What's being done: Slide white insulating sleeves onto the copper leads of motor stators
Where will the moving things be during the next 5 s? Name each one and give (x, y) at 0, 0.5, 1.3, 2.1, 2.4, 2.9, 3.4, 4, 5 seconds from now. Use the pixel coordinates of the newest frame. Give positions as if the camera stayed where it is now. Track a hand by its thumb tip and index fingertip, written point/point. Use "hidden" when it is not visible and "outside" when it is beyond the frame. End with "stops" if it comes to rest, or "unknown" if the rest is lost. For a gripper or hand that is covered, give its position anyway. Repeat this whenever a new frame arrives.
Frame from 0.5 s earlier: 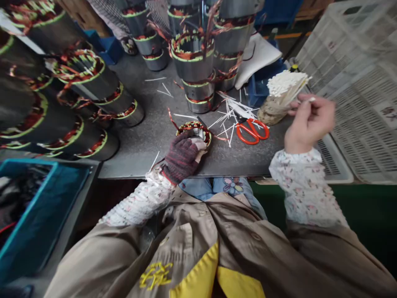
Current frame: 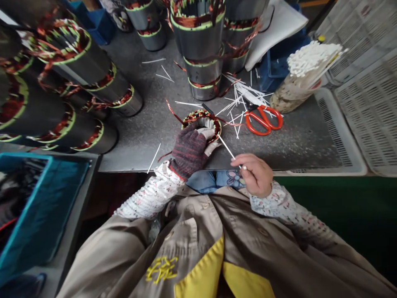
copper-wound motor stator: (203, 130) (203, 130) (203, 130) (209, 130) (208, 129) (212, 131) (210, 128) stops
white insulating sleeve: (230, 151) (219, 141) (224, 141) (222, 121) (223, 113) (219, 109) (218, 98) stops
white insulating sleeve: hidden hidden hidden hidden hidden hidden (314, 74) (235, 145) (233, 140)
left hand: (218, 145)/(215, 133) (212, 140)/(213, 123) (214, 140)/(215, 135) (213, 149)/(213, 130) (201, 144)/(204, 143) (203, 148)/(212, 146) (219, 145)/(219, 137) (224, 144)/(223, 122) (224, 141)/(220, 111)
right hand: (243, 172)/(239, 176) (218, 140)/(217, 146) (227, 142)/(228, 155) (206, 145)/(212, 141) (210, 146)/(214, 145) (290, 97)/(294, 102) (297, 82)/(305, 79) (243, 166)/(240, 169) (235, 146)/(233, 151)

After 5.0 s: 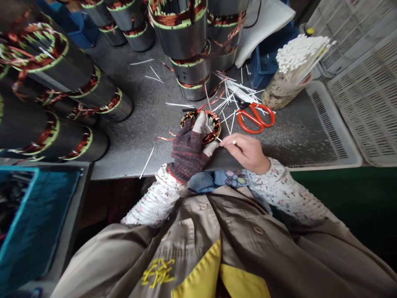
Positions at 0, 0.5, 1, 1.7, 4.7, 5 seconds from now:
white insulating sleeve: (225, 142) (217, 142) (213, 141) (218, 145) hidden (202, 98)
left hand: (216, 142)/(208, 112) (212, 138)/(216, 133) (211, 141)/(217, 136) (212, 144)/(211, 141) (220, 149)/(210, 141) (212, 144)/(213, 139)
right hand: (227, 147)/(225, 152) (221, 143)/(219, 151) (214, 144)/(223, 156) (211, 136)/(209, 141) unknown

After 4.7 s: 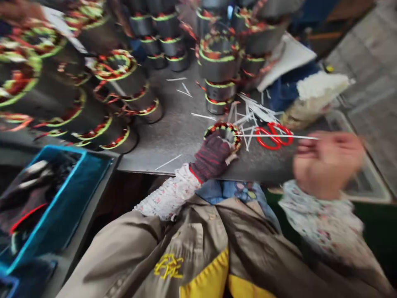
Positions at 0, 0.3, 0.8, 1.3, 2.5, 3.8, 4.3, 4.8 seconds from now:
red-handled scissors: (272, 135) (272, 135) (272, 135) (272, 135) (272, 135) (271, 133) (274, 147) (267, 157)
white insulating sleeve: hidden (231, 113) (230, 113) hidden (231, 113) (245, 121) hidden hidden
white insulating sleeve: hidden (240, 161) (245, 160) (245, 159) (239, 152) (239, 139) hidden hidden
left hand: (239, 158)/(230, 150) (233, 152)/(235, 149) (236, 156)/(237, 139) (239, 155)/(236, 135) (236, 151)/(238, 148) (238, 160)/(235, 148) (232, 166)/(224, 154) (230, 165)/(224, 152)

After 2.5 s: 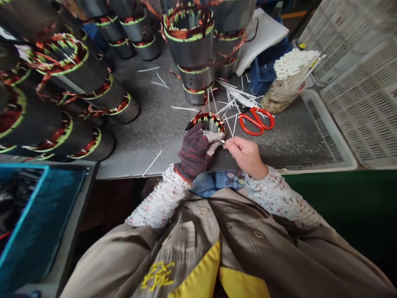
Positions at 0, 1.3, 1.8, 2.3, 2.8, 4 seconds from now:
red-handled scissors: (254, 120) (253, 118) (257, 132) (251, 143) (244, 152) (256, 126)
white insulating sleeve: (208, 102) (224, 108) hidden hidden hidden hidden
white insulating sleeve: (223, 142) (221, 129) hidden hidden hidden hidden
left hand: (219, 141)/(221, 138) (223, 151)/(218, 138) (217, 157)/(209, 145) (216, 156)/(209, 144) (216, 155)/(206, 144) unknown
right hand: (224, 141)/(224, 151) (241, 128)/(243, 128) (250, 133)/(247, 118) (242, 141)/(238, 128) (238, 154)/(233, 142) (245, 137)/(240, 136)

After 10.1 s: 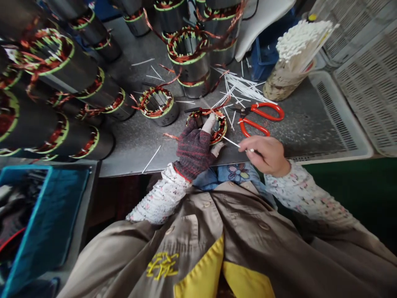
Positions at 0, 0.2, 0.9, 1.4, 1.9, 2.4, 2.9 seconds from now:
white insulating sleeve: (236, 144) (228, 137) (222, 139) (227, 142) (234, 129) (211, 113) (213, 114)
left hand: (223, 145)/(216, 116) (218, 137)/(215, 114) (220, 137)/(223, 131) (219, 140)/(224, 134) (224, 143)/(223, 140) (204, 144)/(205, 139) (207, 148)/(209, 140)
right hand: (246, 151)/(241, 155) (226, 136)/(226, 141) (226, 138)/(226, 146) (227, 142)/(233, 155) (238, 121)/(232, 141) (225, 148)/(216, 145) (269, 93)/(265, 95)

